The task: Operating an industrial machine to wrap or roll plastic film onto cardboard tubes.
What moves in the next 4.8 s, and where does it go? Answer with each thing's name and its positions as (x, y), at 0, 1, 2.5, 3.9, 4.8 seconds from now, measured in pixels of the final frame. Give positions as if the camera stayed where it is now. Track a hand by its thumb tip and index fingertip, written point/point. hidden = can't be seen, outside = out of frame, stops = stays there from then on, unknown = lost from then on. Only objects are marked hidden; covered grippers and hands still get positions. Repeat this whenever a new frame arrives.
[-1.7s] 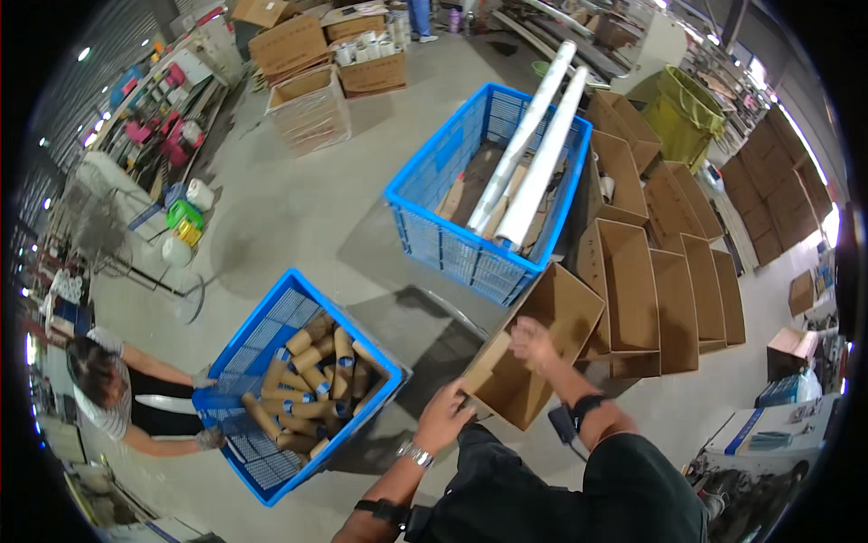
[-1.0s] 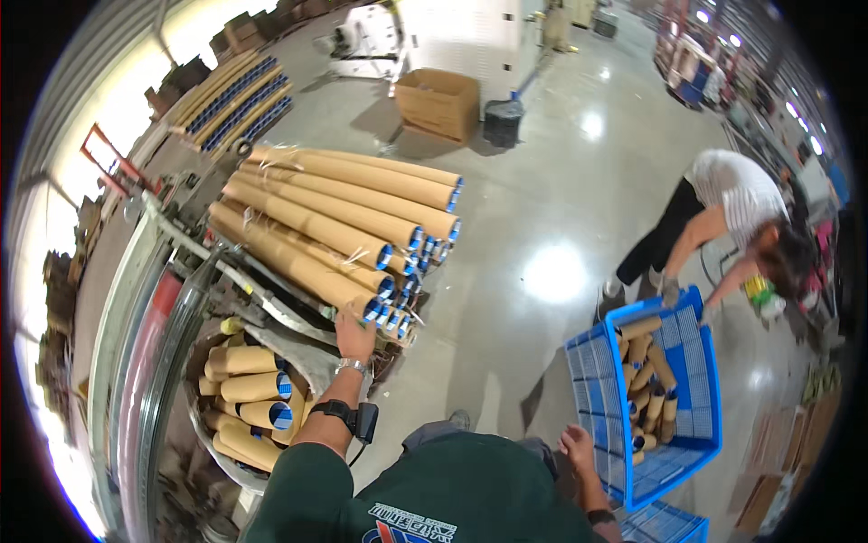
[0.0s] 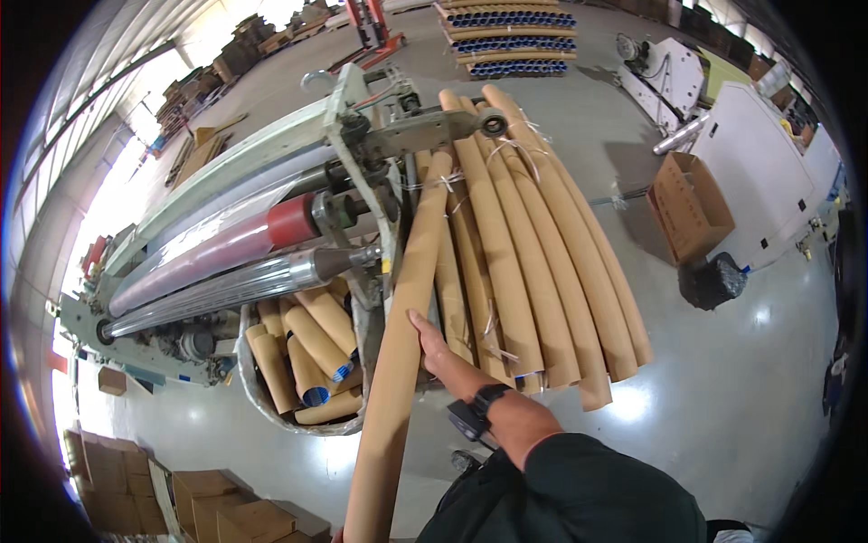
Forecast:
long cardboard tube: (403, 339) (639, 257) (348, 290) (263, 327) (194, 291)
short cardboard tube: hidden hidden (418, 342) (434, 302) (441, 231)
left hand: outside (562, 273)/(570, 227) (218, 298)/(222, 287) (163, 299)/(170, 298) (148, 300)/(154, 303)
right hand: (408, 314)/(396, 321) (792, 266)/(777, 248) (346, 322)/(358, 296) (313, 292)/(288, 251) (248, 302)/(240, 263)

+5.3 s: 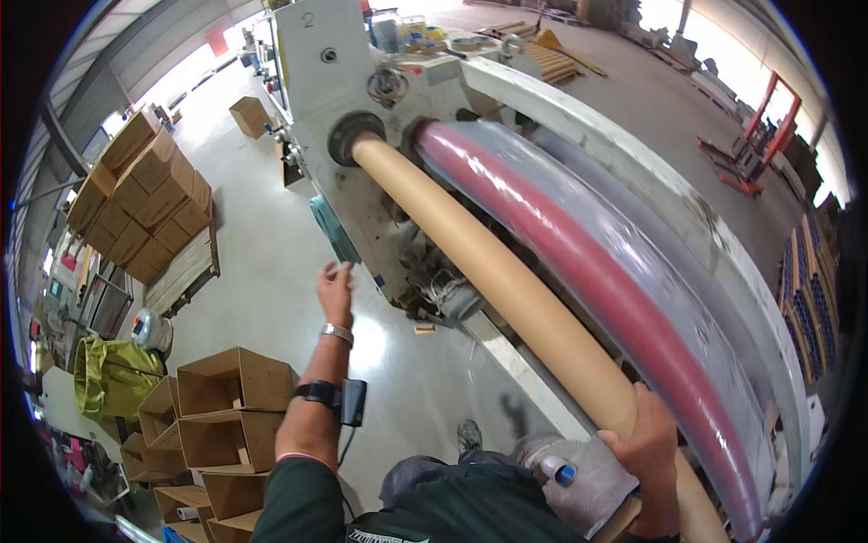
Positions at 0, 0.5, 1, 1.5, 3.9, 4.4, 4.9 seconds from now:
long cardboard tube: (499, 276) (565, 340) stops
left hand: (347, 266)/(337, 262) (272, 153)/(265, 145) (277, 132)/(280, 130) (271, 131)/(276, 130) unknown
right hand: (607, 439)/(642, 388) (590, 272)/(619, 242) (575, 268)/(619, 268) (597, 280)/(632, 272) (390, 318)/(419, 315) (398, 337)/(420, 341) (403, 400)/(414, 409)

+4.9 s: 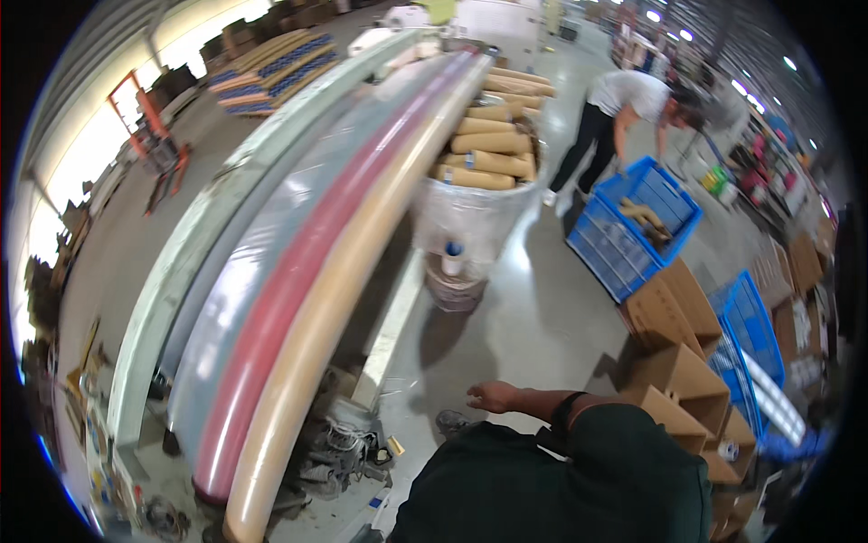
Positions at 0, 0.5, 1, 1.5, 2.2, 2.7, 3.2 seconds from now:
left hand: (390, 528)/(381, 520) (371, 510)/(367, 506) (400, 517)/(393, 511) (407, 509)/(403, 507) (409, 478)/(406, 476) (409, 444)/(408, 444) (412, 436)/(412, 435)
right hand: (470, 404)/(472, 394) (509, 400)/(512, 395) (513, 423)/(516, 417) (511, 382)/(511, 378) (495, 355)/(496, 352) (504, 338)/(506, 339) (506, 325)/(496, 321)

